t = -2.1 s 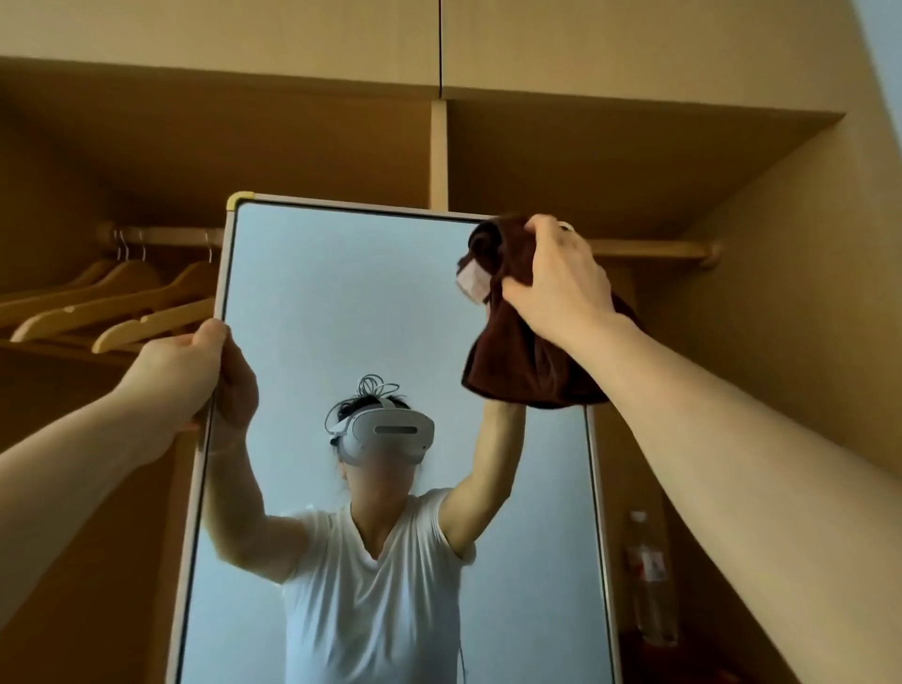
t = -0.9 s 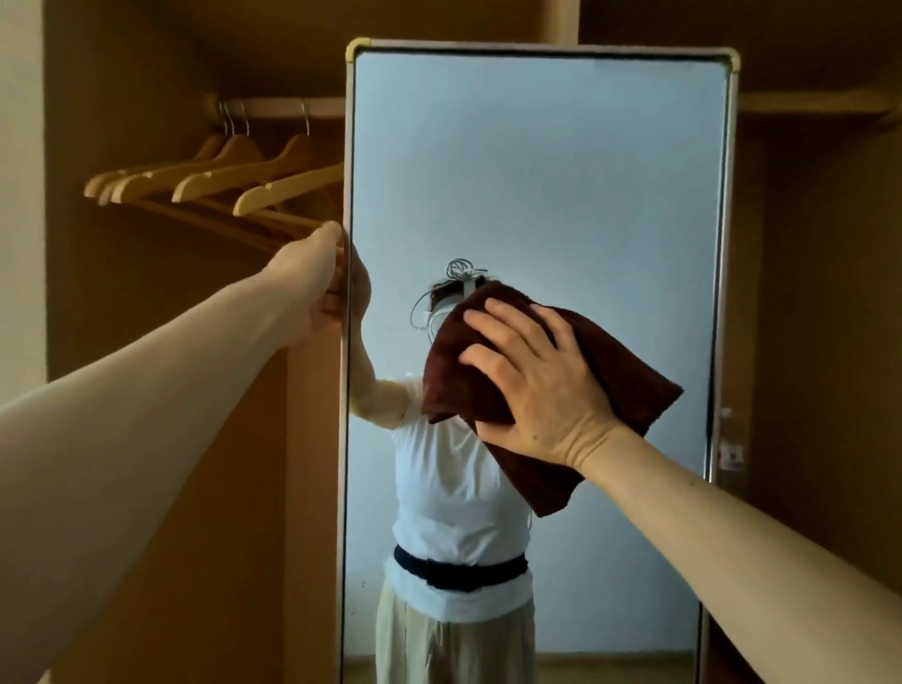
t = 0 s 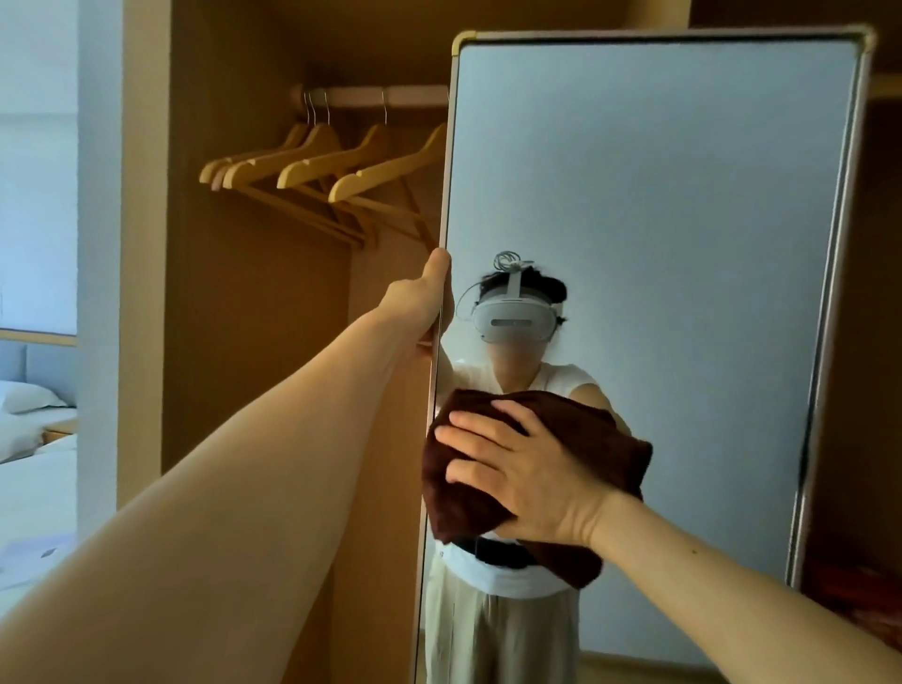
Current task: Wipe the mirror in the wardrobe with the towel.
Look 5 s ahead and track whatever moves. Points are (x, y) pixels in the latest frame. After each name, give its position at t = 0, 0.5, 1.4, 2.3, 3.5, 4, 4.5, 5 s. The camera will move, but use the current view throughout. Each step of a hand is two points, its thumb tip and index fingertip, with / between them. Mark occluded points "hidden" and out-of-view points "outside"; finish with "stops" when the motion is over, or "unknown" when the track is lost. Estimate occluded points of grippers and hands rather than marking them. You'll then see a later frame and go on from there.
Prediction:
dark brown towel: (536, 477) (515, 401) (553, 497) (632, 540) (748, 353) (743, 457) (670, 520) (747, 353)
left hand: (445, 242)/(447, 302) (444, 248)/(444, 301) (441, 247)/(448, 308) (439, 251)/(444, 310) (443, 247)/(431, 287) (446, 249)/(448, 289) stops
right hand: (485, 522)/(447, 469) (451, 431)/(446, 360) (496, 529)/(471, 473) (573, 560)/(548, 521) (688, 334)/(723, 276) (684, 472)/(675, 399) (606, 545)/(592, 481) (701, 326)/(744, 275)

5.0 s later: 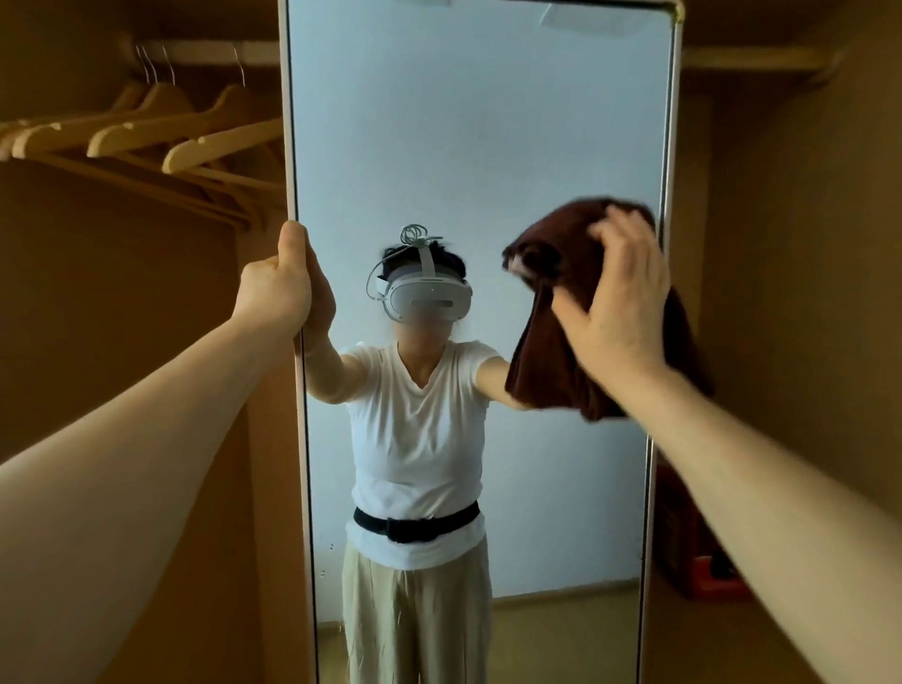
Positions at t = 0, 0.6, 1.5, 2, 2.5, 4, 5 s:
dark brown towel: (599, 307) (638, 286) (576, 373) (552, 335) (466, 428) (416, 344) (424, 377)
left hand: (291, 220)/(310, 266) (289, 218)/(298, 265) (288, 218)/(300, 267) (290, 223)/(302, 268) (295, 231)/(301, 294) (301, 348)/(334, 391) (307, 346)/(331, 403)
right hand: (560, 285)/(592, 233) (597, 264)/(622, 205) (518, 364)/(544, 298) (503, 368)/(479, 292) (413, 445)/(402, 387) (367, 359)/(341, 303) (371, 400)/(362, 336)

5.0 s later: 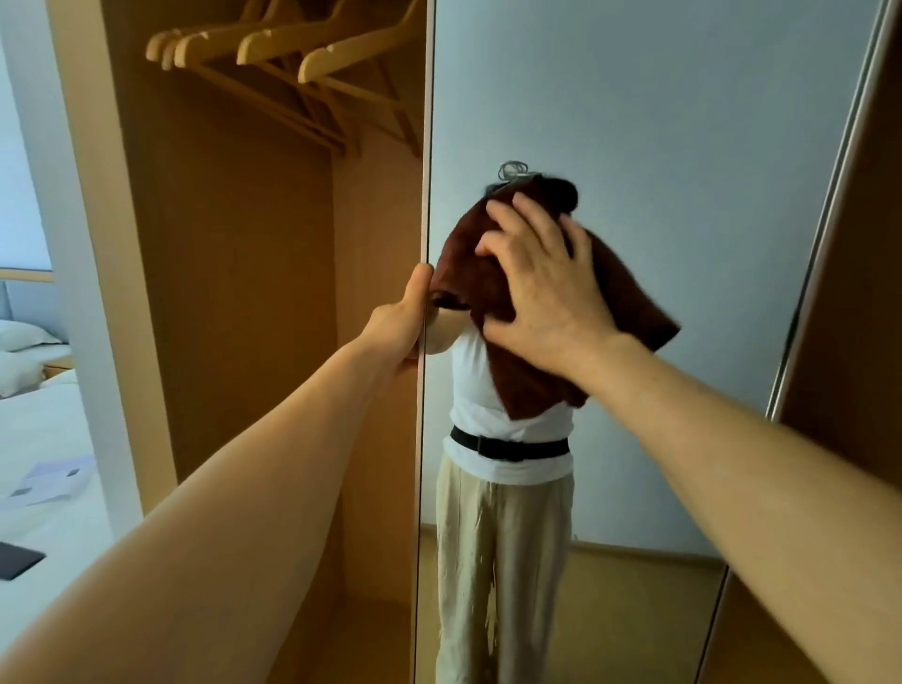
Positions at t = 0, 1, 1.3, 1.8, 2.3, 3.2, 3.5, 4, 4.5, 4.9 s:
dark brown towel: (543, 296) (601, 390) (619, 472) (703, 319) (760, 387) (801, 331) (769, 388) (776, 378) (744, 433) (738, 444)
left hand: (428, 260)/(440, 320) (427, 264)/(429, 327) (425, 265)/(423, 322) (439, 268)/(425, 309) (715, 426)/(718, 308) (731, 320)/(751, 231) (708, 379)/(727, 310) (713, 380)/(715, 316) (711, 427)/(712, 363) (702, 419)/(703, 380)
right hand: (487, 315)/(484, 252) (566, 409)/(550, 351) (613, 510)/(547, 484) (662, 329)/(654, 277) (709, 400)/(670, 338) (751, 324)/(787, 247) (733, 396)/(778, 339) (756, 373)/(781, 330) (734, 444)/(760, 401) (729, 439)/(750, 408)

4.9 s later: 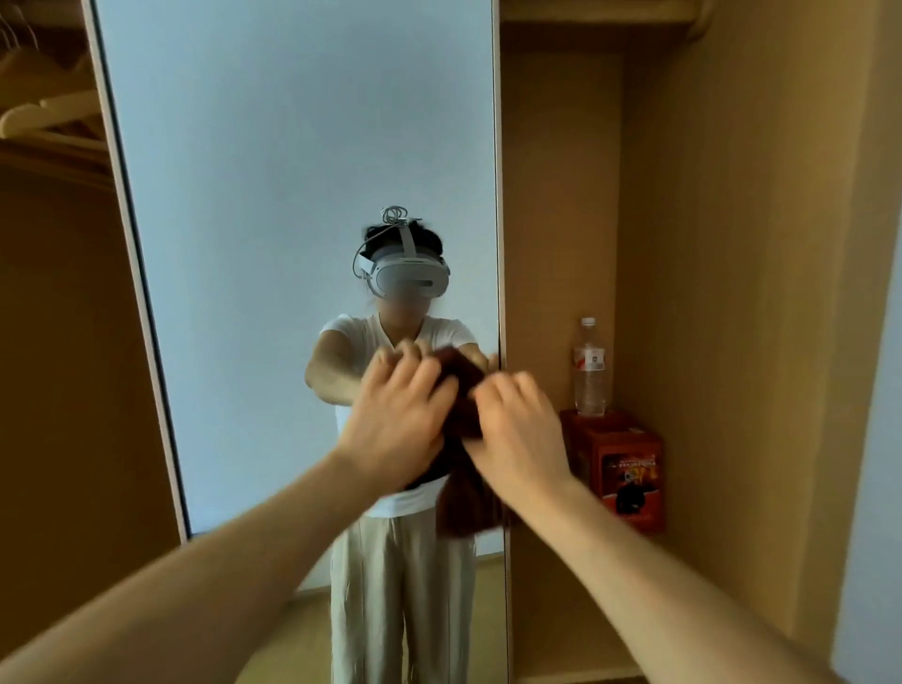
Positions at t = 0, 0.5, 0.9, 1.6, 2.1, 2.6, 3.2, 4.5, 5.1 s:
dark brown towel: (468, 437) (480, 516) (491, 513) (482, 519) (483, 519) (484, 526) (498, 489) (462, 479) (467, 499)
left hand: (434, 420)/(437, 385) (453, 482)/(465, 454) (449, 488)/(468, 451) (446, 491)/(470, 453) (444, 496)/(468, 456) (449, 465)/(455, 459) (464, 439)/(485, 454) (466, 414)/(483, 369) (465, 437)/(484, 411)
right hand: (464, 435)/(475, 404) (464, 497)/(480, 465) (481, 446)/(486, 381) (487, 434)/(486, 361) (499, 441)/(484, 371) (497, 436)/(494, 463) (541, 353)/(514, 361) (483, 443)/(493, 409) (499, 478)/(497, 459)

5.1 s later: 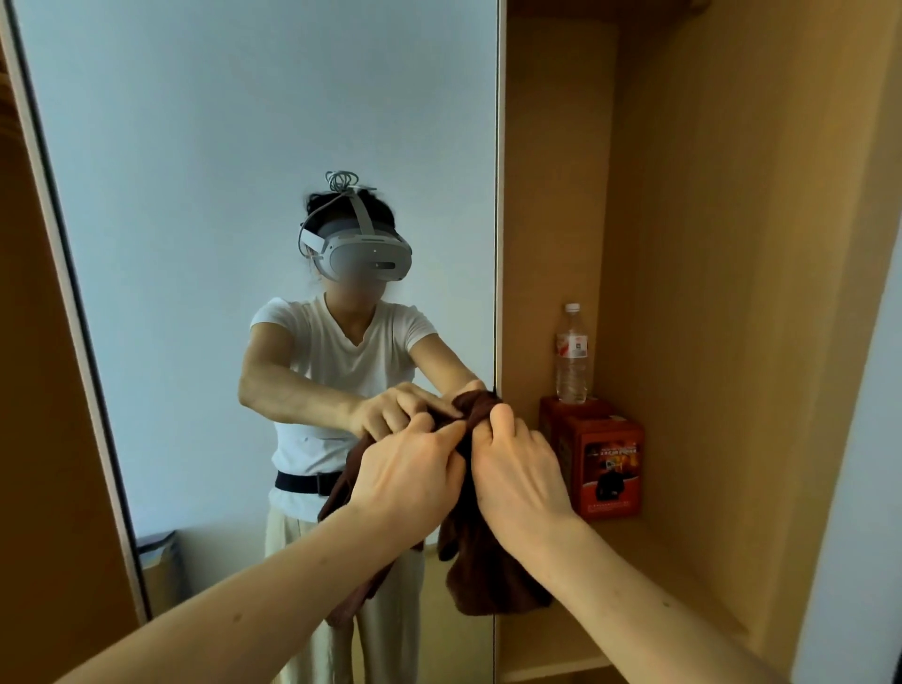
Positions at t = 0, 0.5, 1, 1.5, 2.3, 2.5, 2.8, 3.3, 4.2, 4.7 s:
dark brown towel: (458, 501) (451, 491) (454, 534) (409, 345) (405, 356) (393, 307) (386, 473) (379, 366) (317, 434) (343, 414)
left hand: (457, 435)/(477, 405) (454, 441)/(463, 425) (446, 467)/(472, 438) (373, 334)/(374, 257) (337, 357)/(377, 349) (336, 320)/(369, 298) (312, 500)/(372, 477) (288, 394)/(354, 362) (222, 460)/(290, 431) (258, 442)/(314, 418)
right hand: (491, 477)/(489, 457) (488, 455)/(484, 442) (493, 497)/(481, 482) (431, 311)/(398, 265) (454, 369)/(440, 351) (438, 325)/(419, 289) (440, 495)/(413, 474) (433, 371)/(402, 350) (352, 434)/(330, 417) (385, 412)/(364, 394)

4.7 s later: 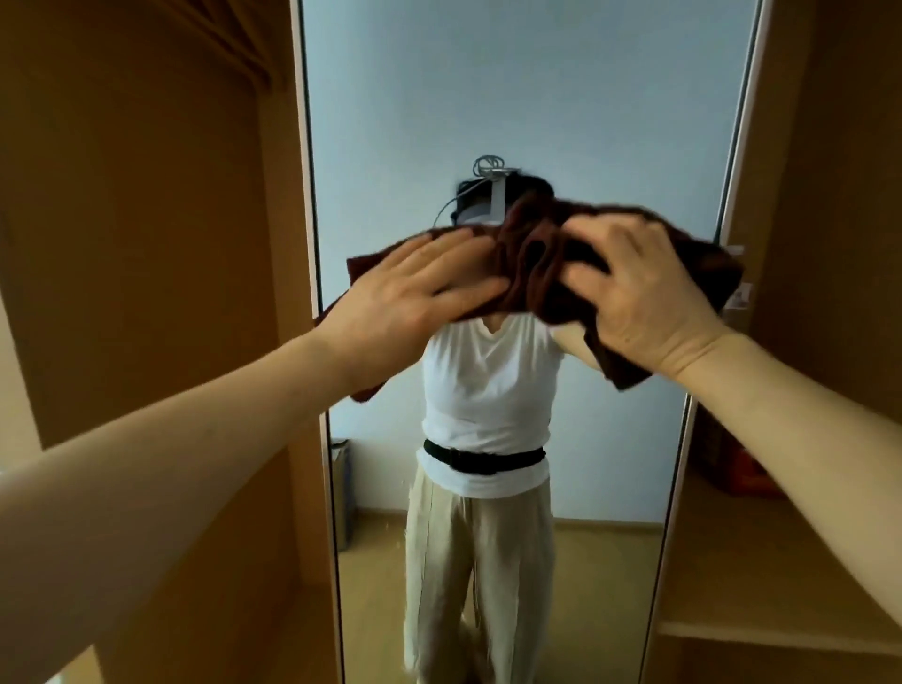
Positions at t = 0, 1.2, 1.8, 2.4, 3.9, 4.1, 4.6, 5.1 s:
dark brown towel: (528, 275) (535, 448) (545, 472) (575, 503) (604, 485) (589, 488) (534, 511) (512, 525)
left hand: (435, 299)/(498, 274) (461, 471)/(512, 433) (478, 512)/(527, 456) (511, 532)/(563, 486) (568, 542)/(606, 455) (552, 543)/(587, 462) (469, 553)/(513, 502) (465, 547)/(486, 517)
right hand: (571, 281)/(556, 252) (598, 446)/(555, 409) (608, 476)/(568, 432) (635, 512)/(609, 468) (624, 494)/(641, 432) (609, 497)/(626, 436) (584, 520)/(564, 464) (466, 529)/(522, 435)

